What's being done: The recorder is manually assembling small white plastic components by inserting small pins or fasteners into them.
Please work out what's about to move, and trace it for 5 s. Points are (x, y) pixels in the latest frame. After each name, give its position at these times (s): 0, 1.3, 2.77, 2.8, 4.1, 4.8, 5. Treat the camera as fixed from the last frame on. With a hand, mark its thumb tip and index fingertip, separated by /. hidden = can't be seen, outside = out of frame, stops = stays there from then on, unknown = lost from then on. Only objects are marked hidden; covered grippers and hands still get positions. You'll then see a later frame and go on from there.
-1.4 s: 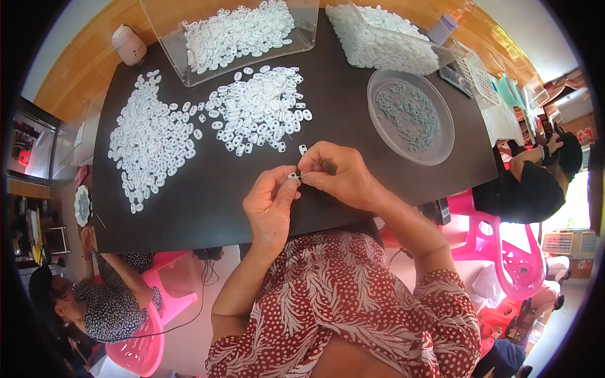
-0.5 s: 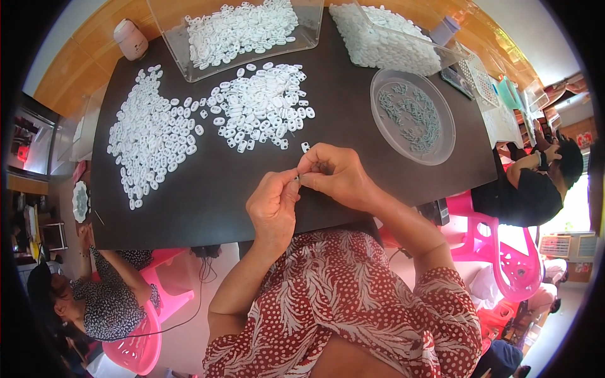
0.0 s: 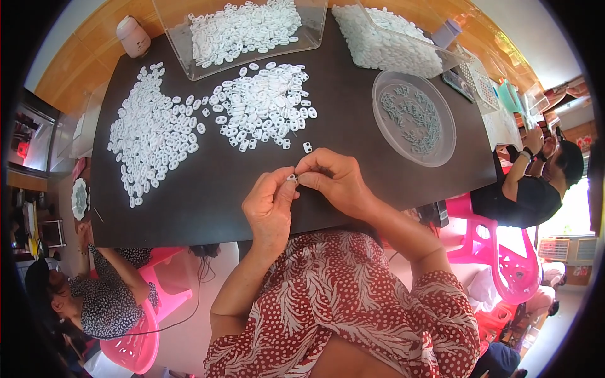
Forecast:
white oval plastic shell: hidden hidden (294, 161) (294, 161) hidden (311, 171) (310, 169)
left hand: (292, 180)/(292, 171) (283, 177)/(281, 164) (287, 173)/(287, 163) stops
right hand: (304, 178)/(304, 173) (318, 141)/(316, 132) (302, 159)/(297, 155) (302, 159)/(297, 154) (302, 176)/(300, 177) (316, 168)/(309, 162) (313, 174)/(305, 162)

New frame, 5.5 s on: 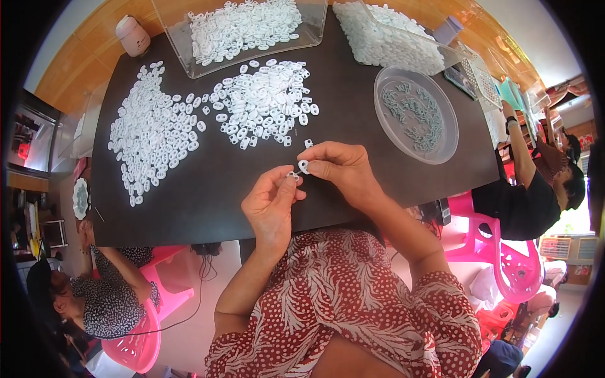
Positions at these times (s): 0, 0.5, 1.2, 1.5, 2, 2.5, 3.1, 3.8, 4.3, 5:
small white plastic insert: (292, 176) (291, 176) (294, 178) (294, 175) (297, 179) (294, 183) (294, 183) (291, 188) (290, 190) (296, 188)
white oval plastic shell: (303, 166) (297, 171) (297, 175) (298, 175) (300, 179) (298, 183) (296, 182) (294, 187) (291, 190) (298, 188)
left hand: (291, 178)/(291, 167) (291, 178)/(291, 168) (292, 176)/(292, 164) (289, 173)/(289, 164) (290, 178)/(291, 168) (286, 188)/(286, 176) (287, 188)/(287, 172) (284, 193)/(286, 180) (282, 196)/(285, 183) (286, 192)/(289, 180)
right hand: (311, 166)/(303, 159) (303, 172)/(302, 168) (308, 176)/(303, 168) (301, 189)/(300, 168) (304, 188)/(304, 168) (301, 190)/(303, 172) (302, 191)/(303, 172) (296, 192)/(299, 175) (295, 192)/(297, 178) (302, 191)/(304, 180)

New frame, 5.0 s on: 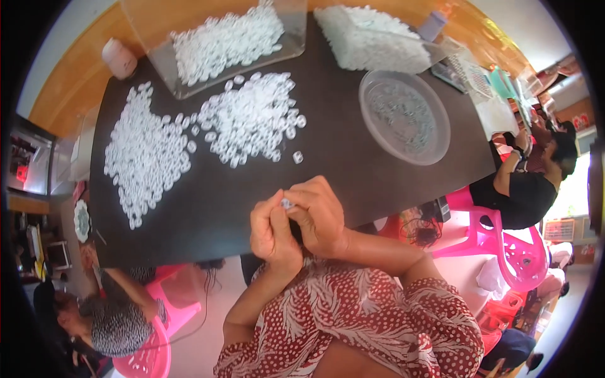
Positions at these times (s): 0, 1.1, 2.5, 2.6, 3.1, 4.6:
small white plastic insert: (298, 157) hidden (274, 183) stops
left hand: (276, 208)/(278, 195) (299, 167)/(295, 166) (275, 183)/(274, 174) (276, 183)/(276, 174) (279, 186)/(280, 177) (278, 188)/(277, 176)
right hand: (292, 206)/(292, 195) (327, 133)/(325, 129) (292, 148)/(296, 148) (298, 163)/(303, 161) (294, 185)/(294, 178) (290, 180)/(292, 179)

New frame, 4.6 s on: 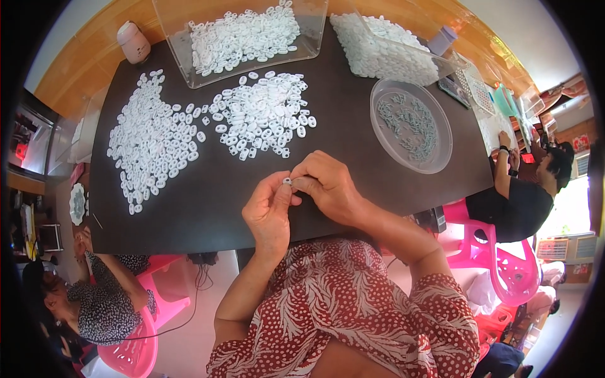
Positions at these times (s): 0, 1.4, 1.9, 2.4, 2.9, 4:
white oval plastic shell: hidden (310, 153) (300, 174) (300, 174) (304, 174) (295, 181)
right hand: (300, 177)/(303, 175) (318, 154)/(317, 150) (309, 173)/(306, 165) (305, 173)/(301, 167) (310, 171)/(303, 163) (306, 178)/(301, 176)

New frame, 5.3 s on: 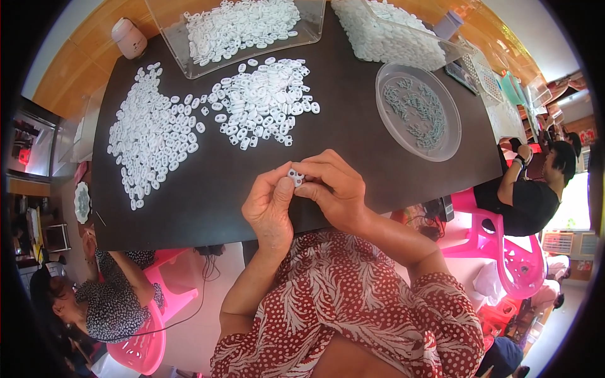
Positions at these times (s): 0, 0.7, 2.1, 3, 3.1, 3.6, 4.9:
small white plastic insert: hidden hidden hidden (277, 150) (283, 158) (290, 166) (294, 171)
left hand: (288, 178)/(288, 166) (282, 180)/(283, 169) (284, 157)/(287, 144) (270, 154)/(275, 147) (276, 155)/(281, 152) (282, 162)/(288, 159) (287, 164)/(292, 161)
right hand: (302, 186)/(299, 167) (296, 190)/(295, 166) (407, 33)/(408, 24) (398, 107)/(397, 104) (390, 113)/(392, 110) (390, 108)/(393, 107) (309, 139)/(310, 135)

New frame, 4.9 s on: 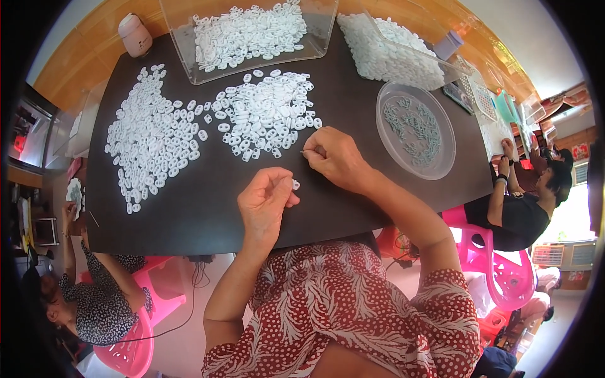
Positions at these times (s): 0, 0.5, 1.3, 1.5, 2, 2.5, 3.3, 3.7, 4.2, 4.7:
small white plastic insert: (295, 184) (296, 177) (296, 180) (296, 179) (295, 179) (285, 166) (294, 179) (280, 178) (278, 179) (282, 182)
small metal spring pin: (302, 152) (296, 165) (295, 168) (294, 167) (293, 168) (305, 143) (292, 165) (301, 167) (299, 170) (289, 180)
left hand: (289, 177)/(293, 174) (291, 168)/(294, 162) (292, 168)/(292, 169) (290, 167)/(292, 169) (290, 165)/(291, 170) (282, 157)/(284, 153) (291, 169)/(293, 168) (282, 177)/(280, 172) (278, 177)/(282, 173) (282, 183)/(285, 176)
right hand: (310, 153)/(312, 150) (304, 165)/(307, 161) (300, 173)/(303, 168) (301, 171)/(305, 165) (301, 171)/(302, 168) (313, 145)/(314, 146) (301, 168)/(303, 166) (308, 167)/(308, 167) (306, 170)/(307, 171) (298, 180)/(298, 180)

